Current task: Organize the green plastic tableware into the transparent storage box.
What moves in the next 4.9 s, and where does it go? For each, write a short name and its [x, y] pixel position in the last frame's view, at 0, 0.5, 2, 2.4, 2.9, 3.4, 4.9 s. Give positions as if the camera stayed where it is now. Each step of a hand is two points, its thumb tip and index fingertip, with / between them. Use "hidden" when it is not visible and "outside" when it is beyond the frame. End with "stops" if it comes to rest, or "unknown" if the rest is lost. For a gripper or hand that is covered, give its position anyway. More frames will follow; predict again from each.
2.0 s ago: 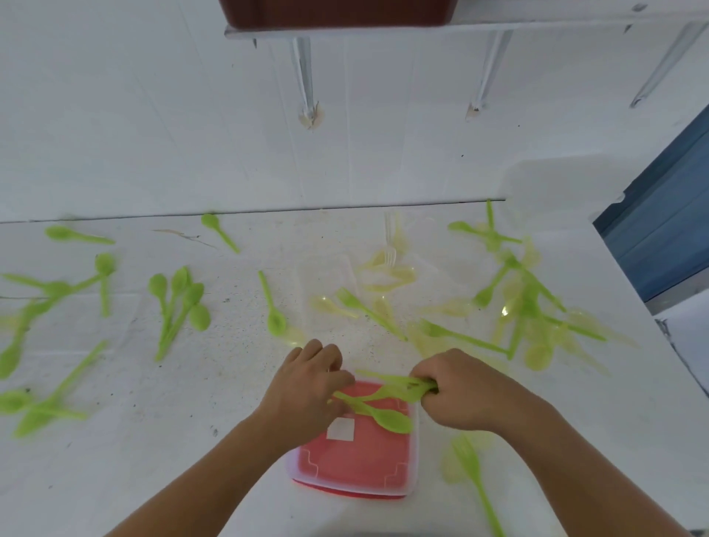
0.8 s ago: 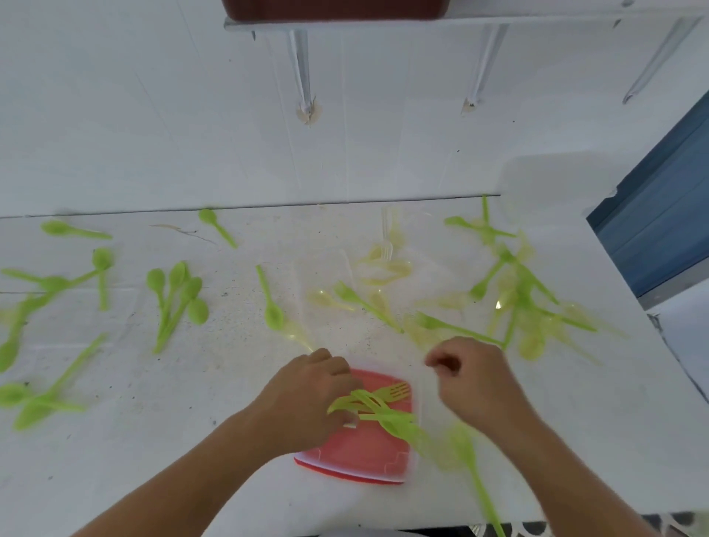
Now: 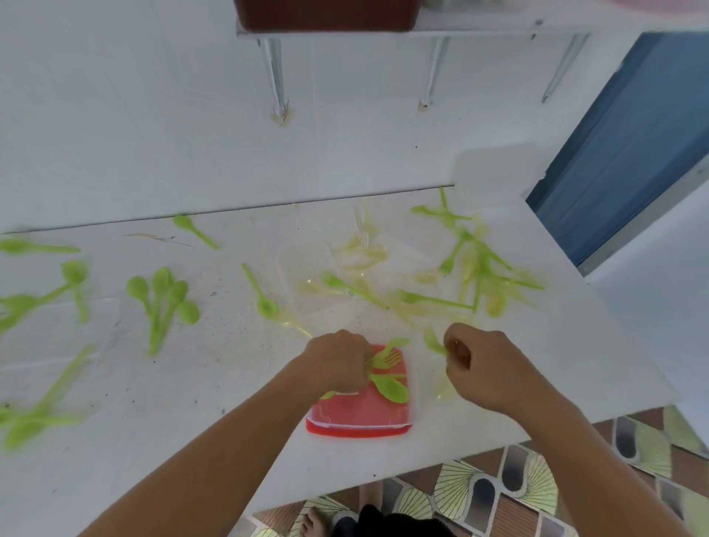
small bunch of green plastic cutlery: [382, 374] [351, 384] hidden hidden hidden hidden hidden
green plastic fork: [439, 347] [344, 411] hidden hidden hidden hidden hidden
green plastic fork: [439, 214] [439, 214] [439, 214] [434, 214] [433, 219] [425, 184] hidden
green plastic fork: [445, 207] [445, 207] [445, 207] [445, 207] [439, 212] [457, 198] hidden
left hand: [362, 369]/[361, 368] [350, 339]/[365, 344] [370, 257]/[379, 242] [386, 221]/[395, 207] [422, 222]/[426, 212] [419, 162]/[413, 168] [439, 243]/[449, 239]
right hand: [456, 362]/[455, 360] [371, 403]/[370, 410] [467, 211]/[464, 207] [459, 221]/[455, 216] [454, 229]/[463, 230] [465, 217]/[465, 220] [451, 260]/[451, 254]

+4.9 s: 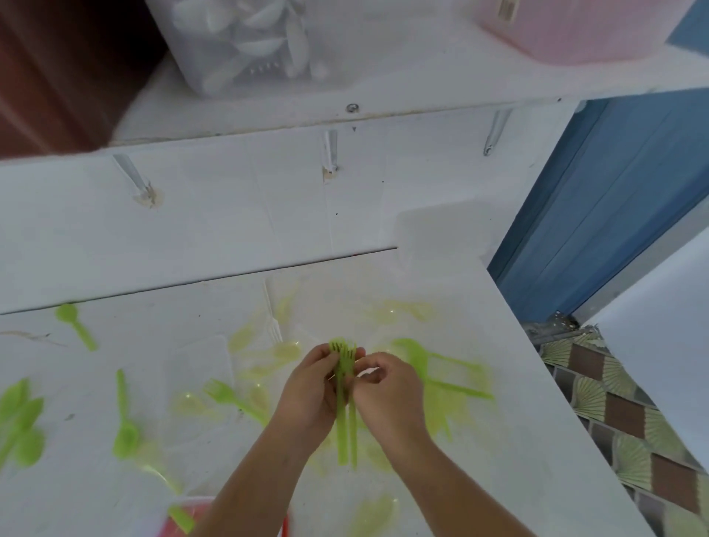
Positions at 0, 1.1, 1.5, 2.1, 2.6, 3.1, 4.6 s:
bunch of green plastic forks: [345, 393] [312, 406] [313, 405] [324, 400] [336, 411] [329, 425] [308, 415]
green plastic fork: [456, 389] [437, 395] hidden hidden hidden hidden hidden
green plastic fork: [406, 404] [406, 404] [406, 404] [391, 397] [373, 375] hidden hidden
green plastic fork: hidden [432, 368] [432, 368] [432, 368] [432, 368] [432, 368] [418, 345]
left hand: [340, 356]/[353, 351] [314, 365]/[324, 353] [314, 365]/[328, 353] [326, 359]/[342, 350] [333, 365]/[349, 358] [317, 372]/[333, 369] [316, 375]/[329, 362]
right hand: [353, 383]/[349, 377] [462, 413]/[451, 418] [433, 390]/[425, 387] [412, 396]/[410, 389] [366, 379]/[361, 365] [362, 383]/[356, 385] [426, 354]/[428, 348]

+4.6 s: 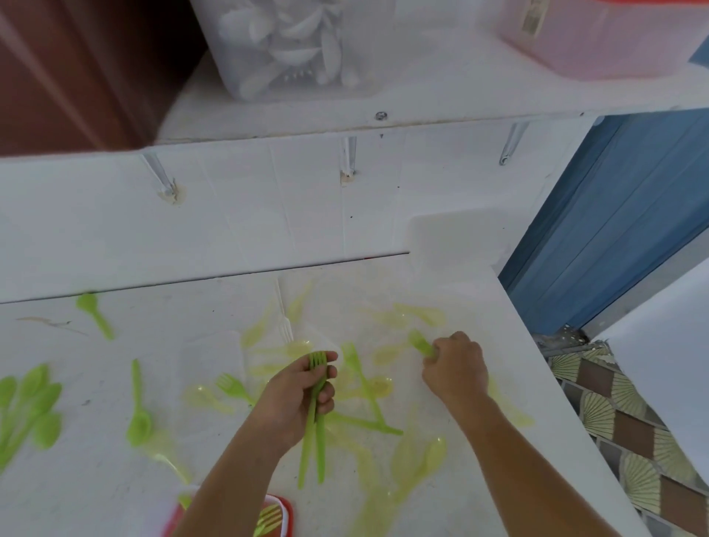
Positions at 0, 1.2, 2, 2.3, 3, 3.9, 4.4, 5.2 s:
bunch of green plastic forks: [316, 412] [293, 423] [236, 435] [199, 447] outside outside outside outside
green plastic fork: [427, 348] [273, 412] hidden hidden hidden hidden hidden hidden
green plastic fork: [360, 423] hidden [328, 418] [318, 418] outside hidden hidden hidden
green plastic fork: [237, 391] [237, 391] [237, 391] [237, 391] [237, 391] [96, 380] outside hidden
left hand: [325, 373]/[338, 361] [283, 375]/[292, 372] [213, 387]/[218, 379] [176, 393]/[184, 386] outside/[11, 500] outside outside outside
right hand: [433, 357]/[435, 352] [291, 406]/[295, 423] [358, 419]/[352, 408] [343, 426]/[347, 414] outside [102, 405]/[88, 404] outside outside

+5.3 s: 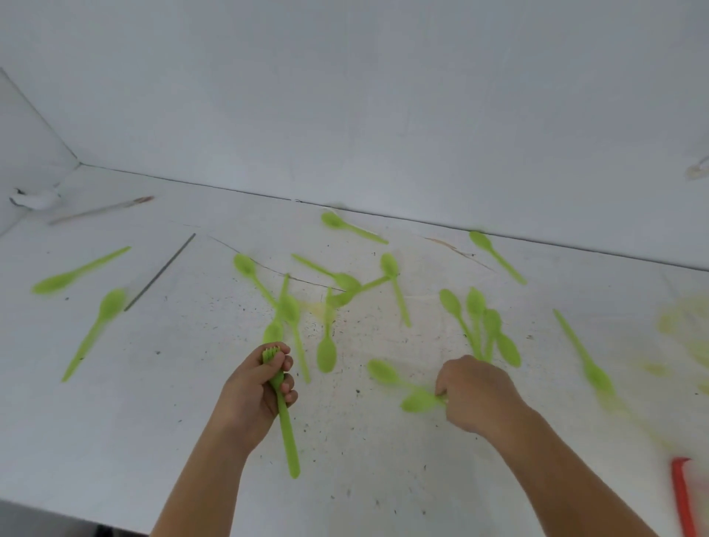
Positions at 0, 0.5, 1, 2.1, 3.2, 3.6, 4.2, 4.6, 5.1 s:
bunch of green plastic forks: [284, 412] [245, 398] [306, 401] [249, 357] [331, 327] [339, 325] [321, 376] [320, 319] [319, 276]
green plastic fork: [425, 401] [348, 344] [301, 388] hidden hidden hidden hidden hidden hidden
green plastic spoon: [393, 378] [393, 378] [393, 378] [395, 378] [411, 343] [378, 338] [358, 346] [347, 287] [341, 246]
green plastic spoon: [327, 338] [327, 338] [327, 338] [327, 338] [352, 319] [362, 320] [345, 368] hidden hidden
green plastic spoon: [395, 285] [395, 285] [395, 285] [395, 285] [395, 285] [395, 285] [395, 285] [395, 285] [390, 268]
left hand: [283, 357]/[290, 353] [244, 341]/[251, 340] [296, 342]/[304, 337] [261, 318]/[264, 312] [331, 326]/[338, 323] [360, 333]/[346, 321] [360, 336]/[361, 336] [350, 272]/[349, 278] [342, 232]/[339, 239]
right hand: [463, 397]/[439, 392] [370, 363]/[354, 354] [309, 384]/[307, 389] [403, 398]/[401, 386] [406, 324]/[395, 330] [372, 318]/[364, 324] [360, 328]/[357, 328] [347, 266]/[354, 269] [392, 246]/[389, 245]

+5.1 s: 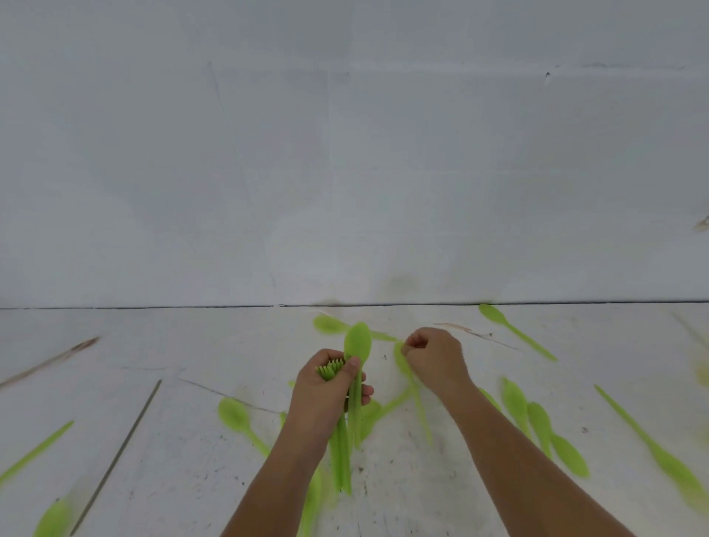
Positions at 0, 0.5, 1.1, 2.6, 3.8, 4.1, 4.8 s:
bunch of green plastic forks: [339, 426] [347, 433] [394, 401] [314, 398] [440, 517] outside outside
green plastic spoon: [357, 376] [366, 386] [413, 349] [321, 344] [452, 451] [490, 472] [506, 482]
green plastic spoon: [412, 379] [378, 381] hidden hidden hidden hidden hidden
green plastic spoon: [513, 329] [513, 329] [501, 320] hidden hidden hidden hidden
white plastic fork: hidden hidden hidden hidden [505, 501] [518, 448] [519, 467]
left hand: [356, 360]/[352, 367] [365, 377]/[366, 380] [414, 350]/[419, 351] [327, 344]/[329, 342] [464, 457]/[461, 448] [511, 485]/[508, 473] [519, 495]/[513, 483]
right hand: [410, 351]/[406, 352] [368, 350]/[371, 336] [504, 326]/[508, 311] [359, 335]/[354, 335] [496, 451]/[499, 453] [511, 467]/[499, 457] [536, 456]/[533, 462]

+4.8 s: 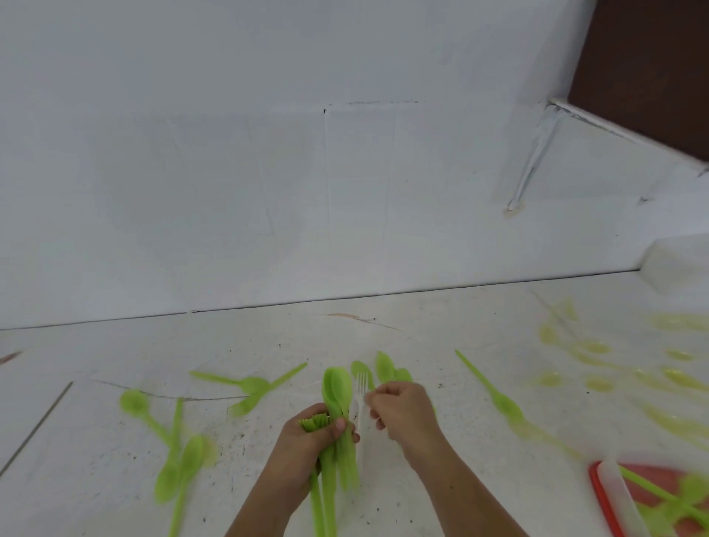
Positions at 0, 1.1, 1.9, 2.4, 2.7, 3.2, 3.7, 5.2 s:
bunch of green plastic forks: [326, 465] [350, 459] [393, 448] [357, 452] [364, 468] [351, 496] [347, 492] outside
green plastic spoon: [341, 419] [361, 401] [408, 404] [372, 406] [383, 422] [368, 445] [370, 458] hidden
green plastic spoon: [494, 392] [494, 392] [494, 392] [482, 388] [408, 421] [371, 437] [374, 447] hidden
white plastic fork: [360, 410] hidden [378, 385] [378, 386] [378, 387] [372, 389] [374, 389] [588, 444]
left hand: [348, 426]/[350, 420] [374, 406]/[372, 400] [418, 405]/[414, 399] [380, 403]/[378, 397] [394, 418]/[394, 411] [377, 446]/[382, 436] [381, 450]/[382, 437] outside
right hand: [374, 400]/[371, 404] [368, 388]/[363, 391] [437, 368]/[437, 378] [478, 396]/[477, 386] [407, 396]/[396, 398] [369, 413]/[375, 418] [364, 411]/[355, 428] outside

